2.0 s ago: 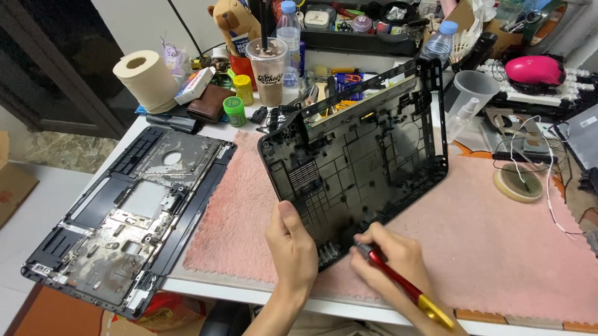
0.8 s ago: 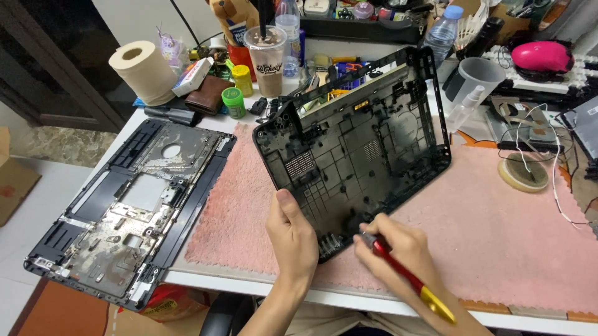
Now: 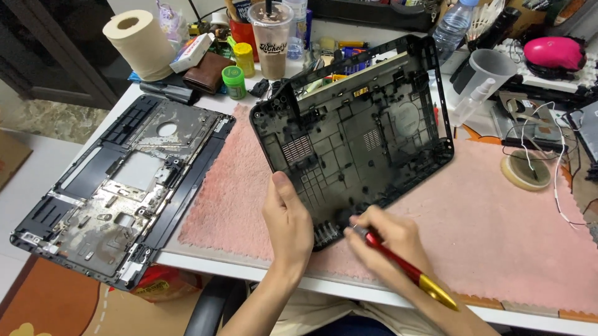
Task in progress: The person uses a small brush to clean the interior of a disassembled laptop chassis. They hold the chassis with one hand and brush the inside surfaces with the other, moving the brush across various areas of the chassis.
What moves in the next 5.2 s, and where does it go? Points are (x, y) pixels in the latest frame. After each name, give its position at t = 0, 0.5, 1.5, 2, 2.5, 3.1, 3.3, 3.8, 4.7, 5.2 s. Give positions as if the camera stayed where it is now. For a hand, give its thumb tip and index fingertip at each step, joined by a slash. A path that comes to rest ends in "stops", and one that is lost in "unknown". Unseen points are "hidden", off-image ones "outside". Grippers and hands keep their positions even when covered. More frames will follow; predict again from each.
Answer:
red and yellow handled brush: (400, 263) (460, 236) (405, 241) (405, 247) (410, 241) (398, 249) (402, 248) (420, 228) (430, 223) (372, 215)
right hand: (348, 233)/(357, 233) (391, 207)/(395, 190) (368, 226)/(364, 205) (363, 229)/(358, 210) (370, 223)/(365, 203) (360, 233)/(355, 213) (361, 231)/(356, 214) (374, 220)/(371, 199) (381, 212)/(383, 201) (358, 214)/(361, 211)

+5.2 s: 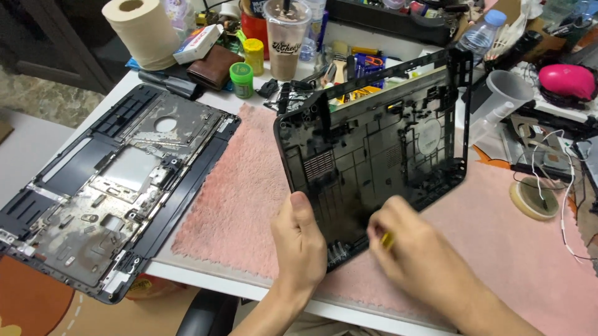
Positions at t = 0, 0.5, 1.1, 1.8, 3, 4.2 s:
red and yellow handled brush: (384, 238) (359, 213) (349, 224) (369, 218) (490, 190) (490, 211)
left hand: (299, 198)/(309, 226) (300, 200)/(316, 224) (299, 201)/(312, 226) (295, 200)/(303, 230) (300, 196)/(307, 178) (301, 181)/(306, 167)
right hand: (369, 236)/(372, 232) (359, 235)/(358, 215) (356, 234)/(352, 219) (369, 227)/(364, 218) (430, 202)/(433, 192) (459, 212)/(459, 209)

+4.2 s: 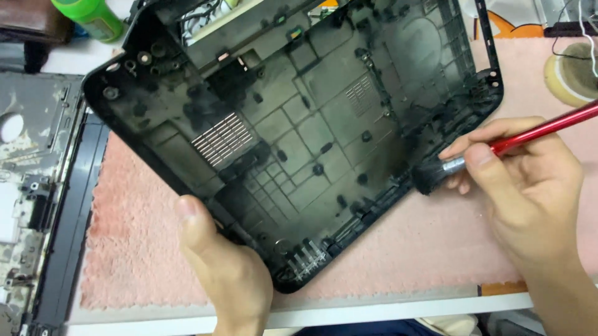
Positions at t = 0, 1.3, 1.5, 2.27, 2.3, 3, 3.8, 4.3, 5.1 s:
black laptop bottom chassis: (304, 121) (316, 119) (319, 116) (316, 122) (316, 121) (341, 113) stops
red and yellow handled brush: (523, 138) (361, 208) (370, 203) (406, 178) (402, 178) (393, 173) (389, 156) (380, 210) outside
left hand: (180, 205)/(216, 148) (211, 244)/(257, 246) (217, 235)/(250, 260) (212, 230)/(245, 259) (212, 230)/(245, 259) (217, 220)/(242, 250) (212, 221)/(241, 250) (211, 224)/(242, 252) (209, 230)/(236, 252)
right hand: (471, 148)/(472, 141) (374, 215)/(359, 193) (391, 212)/(365, 190) (378, 202)/(381, 190) (380, 196)/(385, 184) (378, 200)/(378, 188) (374, 186)/(390, 181) (366, 232)/(377, 218) (484, 171)/(480, 147)

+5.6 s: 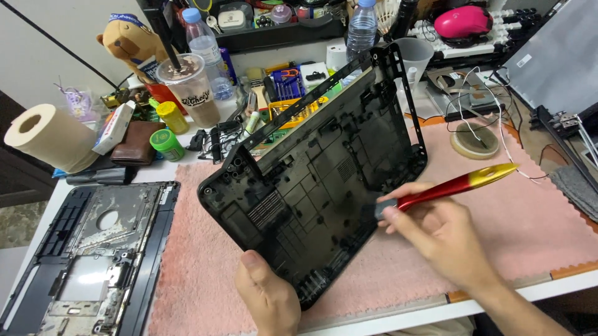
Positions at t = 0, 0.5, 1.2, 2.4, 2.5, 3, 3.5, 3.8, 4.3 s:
red and yellow handled brush: (437, 191) (379, 214) (393, 190) (360, 201) (362, 196) (364, 195) (441, 188) (492, 224) (441, 245)
left hand: (245, 257)/(272, 278) (246, 254)/(268, 279) (248, 257)/(268, 283) (247, 256)/(267, 282) (246, 253)/(268, 279) (247, 253)/(266, 279) (247, 251)/(265, 277) (241, 250)/(264, 273) (243, 249)/(273, 246)
right hand: (387, 217)/(381, 202) (358, 233)/(363, 232) (373, 223)/(364, 209) (358, 222)/(357, 226) (359, 220)/(354, 225) (362, 228)/(357, 232) (402, 222)/(386, 209) (421, 217)/(432, 212) (384, 242)/(386, 235)

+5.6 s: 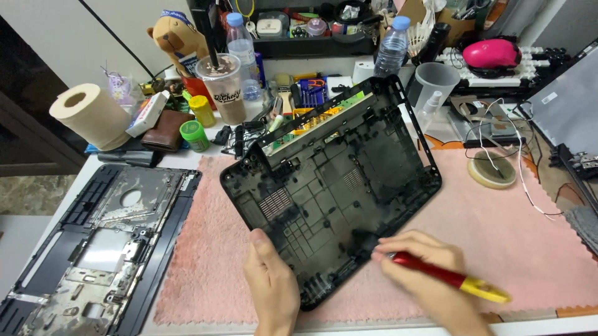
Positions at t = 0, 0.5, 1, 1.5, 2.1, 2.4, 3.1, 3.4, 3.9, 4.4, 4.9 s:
red and yellow handled brush: (430, 269) (431, 265) (436, 260) (430, 275) (458, 273) (433, 279) (430, 269) (430, 279) (457, 274) (401, 293) (422, 274)
left hand: (257, 236)/(272, 266) (264, 235)/(278, 264) (256, 237)/(273, 265) (260, 236)/(275, 266) (261, 238)/(273, 268) (260, 239)/(275, 271) (264, 234)/(286, 257) (252, 228)/(255, 208) (256, 231)/(277, 253) (261, 230)/(280, 253) (261, 230)/(282, 250)
right hand: (377, 262)/(376, 254) (388, 255)/(384, 247) (386, 252)/(385, 245) (380, 263)/(372, 253) (397, 257)/(395, 240) (380, 264)/(375, 255) (382, 257)/(374, 250) (378, 264)/(375, 251) (393, 263)/(393, 252) (364, 282)/(360, 274) (373, 271)/(368, 265)

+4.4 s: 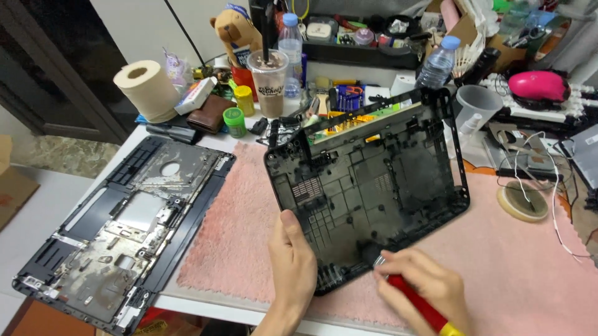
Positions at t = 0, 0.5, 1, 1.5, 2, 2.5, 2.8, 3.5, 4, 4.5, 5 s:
red and yellow handled brush: (413, 299) (436, 284) (470, 288) (451, 297) (410, 308) (428, 292) (418, 300) (439, 287) (486, 286) (498, 271) (505, 274)
right hand: (377, 282)/(375, 274) (387, 273)/(383, 267) (407, 264)/(406, 257) (394, 275)/(395, 273) (372, 285)/(372, 276) (385, 276)/(385, 274) (378, 281)/(379, 276) (393, 270)/(391, 265) (425, 260)/(427, 237) (440, 254)/(441, 229) (442, 253)/(445, 243)

